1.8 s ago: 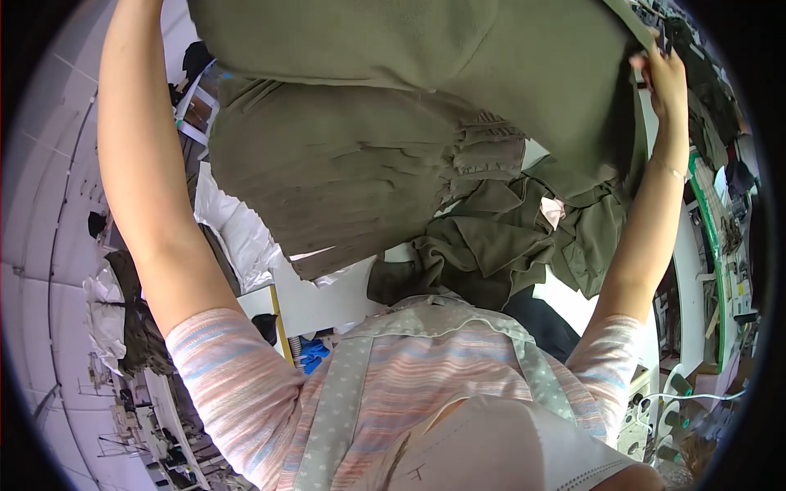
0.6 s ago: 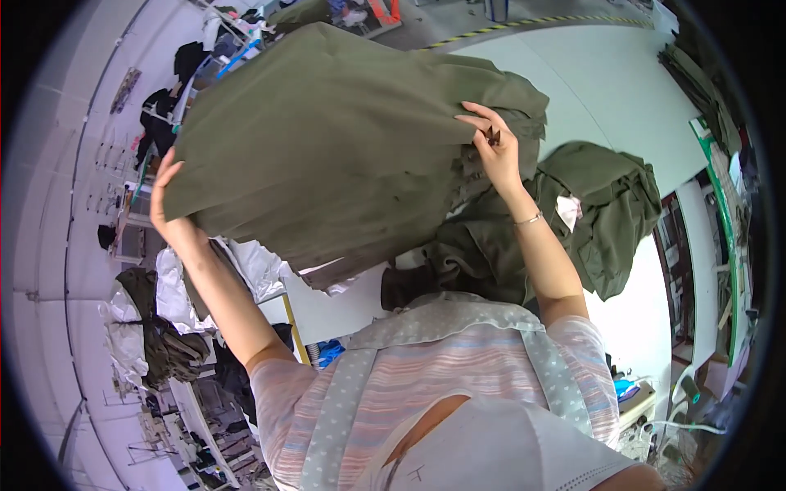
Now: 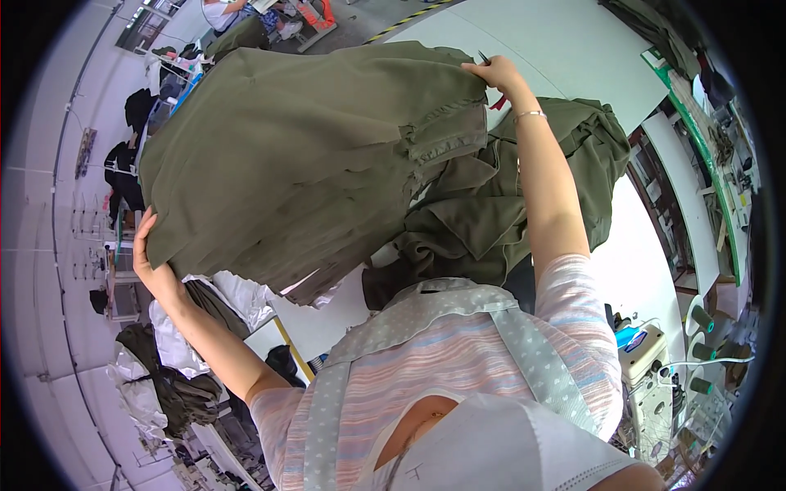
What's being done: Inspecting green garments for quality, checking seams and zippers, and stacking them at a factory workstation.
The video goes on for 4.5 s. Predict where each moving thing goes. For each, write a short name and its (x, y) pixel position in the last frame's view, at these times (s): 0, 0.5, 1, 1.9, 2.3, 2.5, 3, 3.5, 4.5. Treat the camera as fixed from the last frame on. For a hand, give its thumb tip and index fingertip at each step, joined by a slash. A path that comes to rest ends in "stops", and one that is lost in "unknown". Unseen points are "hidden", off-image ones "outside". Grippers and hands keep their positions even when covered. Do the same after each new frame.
olive green garment panel: (295, 129) (292, 141) (284, 167) stops
olive green garment panel: (436, 252) (436, 252) (445, 255) (409, 260) (389, 290) (397, 292) (404, 317) (403, 317) (428, 213)
black thread snips: (485, 60) (490, 151) (484, 247) (483, 237) (413, 304) (412, 294) (411, 272) (414, 267) hidden
left hand: (159, 234)/(154, 215) (155, 253)/(154, 236) (418, 250)/(416, 235) (362, 261)/(365, 246) (327, 299)/(337, 293) (380, 258)/(382, 250) (393, 265)/(391, 257) (395, 269)/(391, 258) (360, 247)/(353, 227)
right hand: (469, 63)/(484, 69) (486, 66)/(494, 55) (483, 243)/(486, 241) (467, 249)/(466, 235) (402, 313)/(405, 305) (382, 333)/(383, 326) (408, 258)/(406, 275) (412, 254)/(410, 267) (464, 107)/(465, 81)

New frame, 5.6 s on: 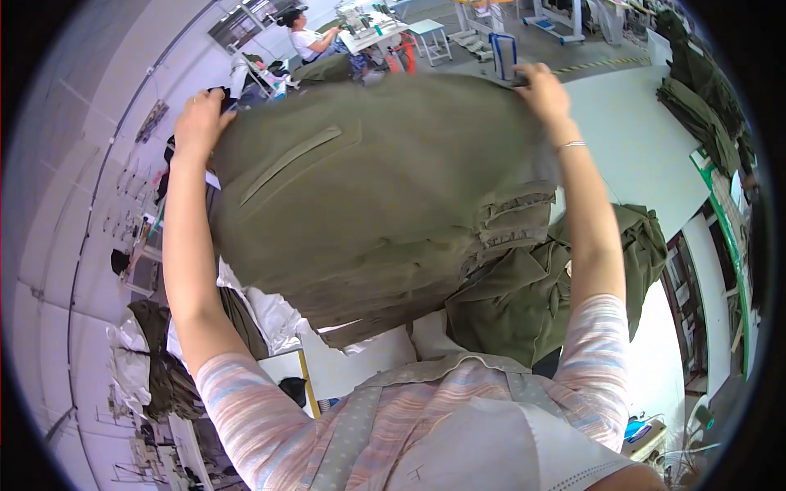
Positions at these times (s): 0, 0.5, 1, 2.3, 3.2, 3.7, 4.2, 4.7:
olive green garment panel: (375, 166) (410, 199) (416, 178) stops
olive green garment panel: (504, 313) (504, 313) (509, 325) (455, 336) (510, 261) (508, 193) (497, 123) (491, 32)
black thread snips: (521, 80) (548, 228) (541, 347) (504, 340) hidden hidden (628, 235) (596, 60)
left hand: (236, 110)/(218, 99) (286, 160)/(287, 134) (536, 288)/(550, 259) (450, 305)/(486, 308) (505, 184)/(515, 161) unknown
right hand: (522, 86)/(517, 66) (549, 156)/(554, 150) (537, 344)/(544, 337) (507, 326)/(492, 348) (566, 225)/(569, 199) (542, 247)/(590, 213) (616, 229)/(630, 210) (592, 67)/(588, 45)

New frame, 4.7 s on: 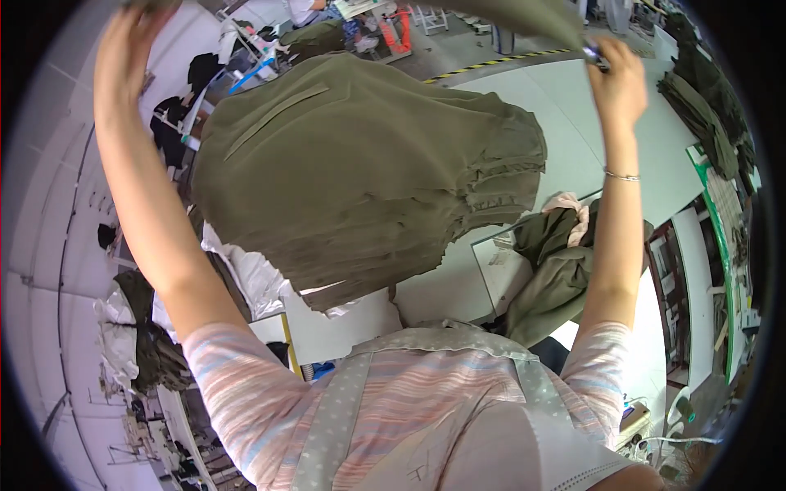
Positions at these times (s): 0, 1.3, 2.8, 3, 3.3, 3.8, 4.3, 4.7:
olive green garment panel: (491, 15) (352, 122) stops
olive green garment panel: (547, 301) (538, 301) (419, 284) (419, 285) (423, 287) (450, 274) (422, 144) (362, 106)
black thread snips: (596, 56) (535, 324) (474, 298) (476, 302) (477, 297) (489, 246) (649, 79) (666, 76)
left hand: (145, 8)/outside (531, 276)/(517, 274) (367, 282)/(367, 269) (367, 282)/(366, 269) (373, 290)/(371, 274) (423, 263)/(432, 224) (219, 136)/(203, 106) (127, 7)/outside
right hand: (590, 62)/(590, 41) (530, 320)/(544, 313) (480, 284)/(467, 298) (482, 288)/(470, 302) (483, 282)/(472, 297) (481, 246)/(495, 204) (653, 76)/(653, 40) (654, 72)/(663, 53)

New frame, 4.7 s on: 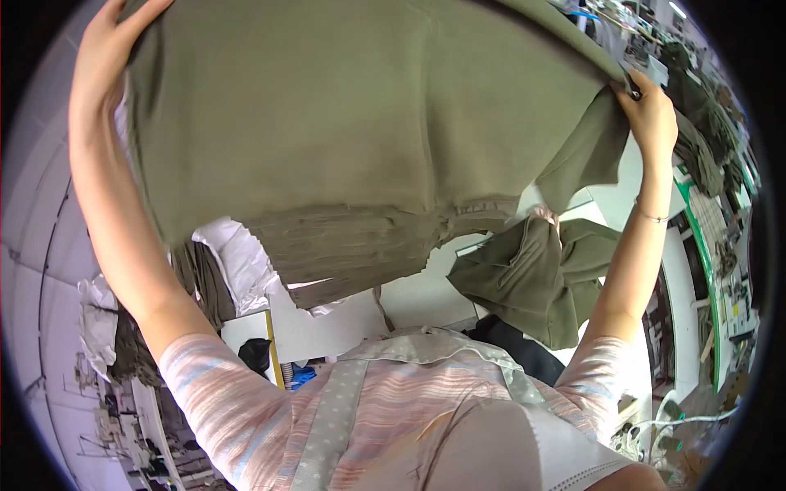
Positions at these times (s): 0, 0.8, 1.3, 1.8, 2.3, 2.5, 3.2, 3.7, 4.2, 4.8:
olive green garment panel: (356, 104) outside outside (348, 96) (382, 99) (400, 127) (442, 136) stops
olive green garment panel: (516, 276) (516, 276) (516, 276) (516, 276) (516, 276) (516, 276) (533, 273) (526, 292) (495, 287) (472, 293)
pale pink cloth strip: (543, 216) (543, 216) (543, 216) (543, 216) (543, 216) (543, 216) (543, 216) (548, 262) (523, 265) (494, 256)
black thread snips: (630, 86) outside outside (539, 138) (552, 142) (528, 170) (552, 296) (539, 348) (515, 299) hidden
left hand: outside (147, 13)/(153, 9) outside (172, 153)/(176, 155) (177, 154)/(182, 147) (189, 171)/(202, 164) (516, 252)/(527, 234) (509, 269)/(516, 261) (467, 275)/(482, 269) (462, 241)/(466, 241)
right hand: (618, 82)/(629, 65) outside outside (522, 121)/(521, 112) (537, 134)/(533, 126) (518, 159)/(515, 152) (550, 286)/(548, 282) (532, 331)/(528, 326) (501, 289)/(511, 277) (451, 327)/(454, 313)

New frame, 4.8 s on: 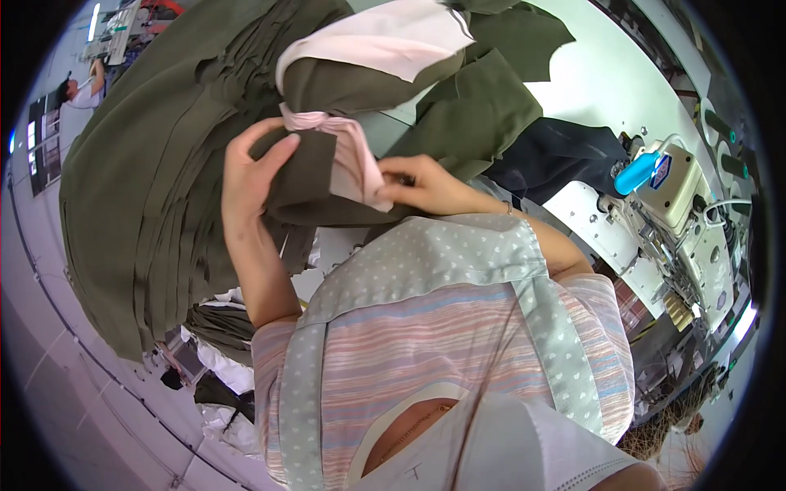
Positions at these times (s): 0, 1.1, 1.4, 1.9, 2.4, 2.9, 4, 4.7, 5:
olive green garment panel: (344, 178) (397, 178) (400, 184) (400, 184) (400, 184) (400, 184) (400, 184) (400, 184) (420, 167)
pale pink cloth strip: (338, 104) (399, 99) (397, 100) (403, 108) (393, 97) (386, 109) (345, 142) (333, 151) (330, 139)
black thread snips: hidden (445, 122) (447, 128) (442, 126) (415, 114) (421, 126) hidden (480, 90) (415, 73)
left hand: (289, 135)/(298, 124) (388, 128)/(383, 114) (410, 129)/(403, 114) (401, 164)/(393, 154) (377, 136)/(369, 128) (380, 140)/(376, 132) (336, 143)/(345, 133) (255, 170)/(280, 136) (419, 150)/(415, 127)
right hand: (380, 202)/(371, 182) (419, 136)/(419, 118) (423, 124)/(424, 105) (422, 153)/(420, 143) (405, 123)/(407, 115) (398, 129)/(400, 114) (407, 116)/(406, 111) (459, 90)/(450, 79) (398, 87)/(373, 70)

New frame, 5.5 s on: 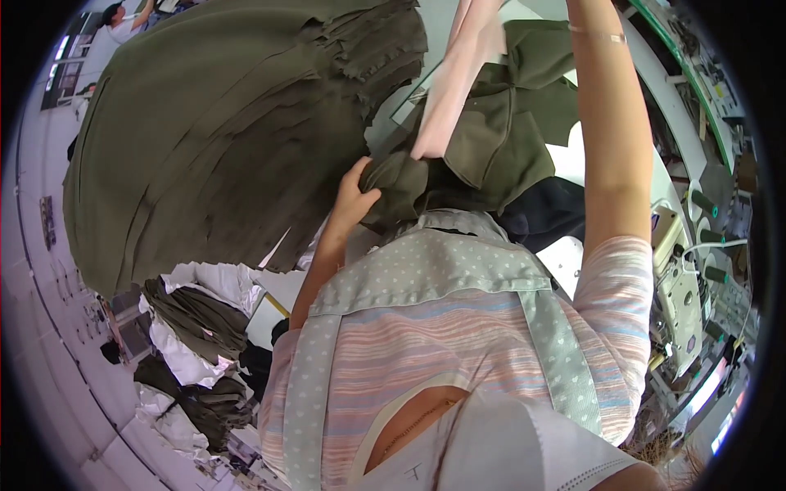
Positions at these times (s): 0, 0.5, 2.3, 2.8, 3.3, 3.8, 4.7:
olive green garment panel: (424, 178) (418, 175) (340, 176) (391, 180) (393, 196) (397, 199) (292, 82)
bunch of olive green garment panels: (528, 86) (528, 86) (572, 61) (525, 96) stops
black thread snips: hidden hidden hidden hidden (427, 164) (436, 171) (401, 18)
left hand: (383, 187)/(372, 158) (368, 188)/(368, 177) (200, 246)/(199, 227) (369, 174)/(366, 146) (396, 189)/(410, 139) (402, 187)/(416, 138) outside

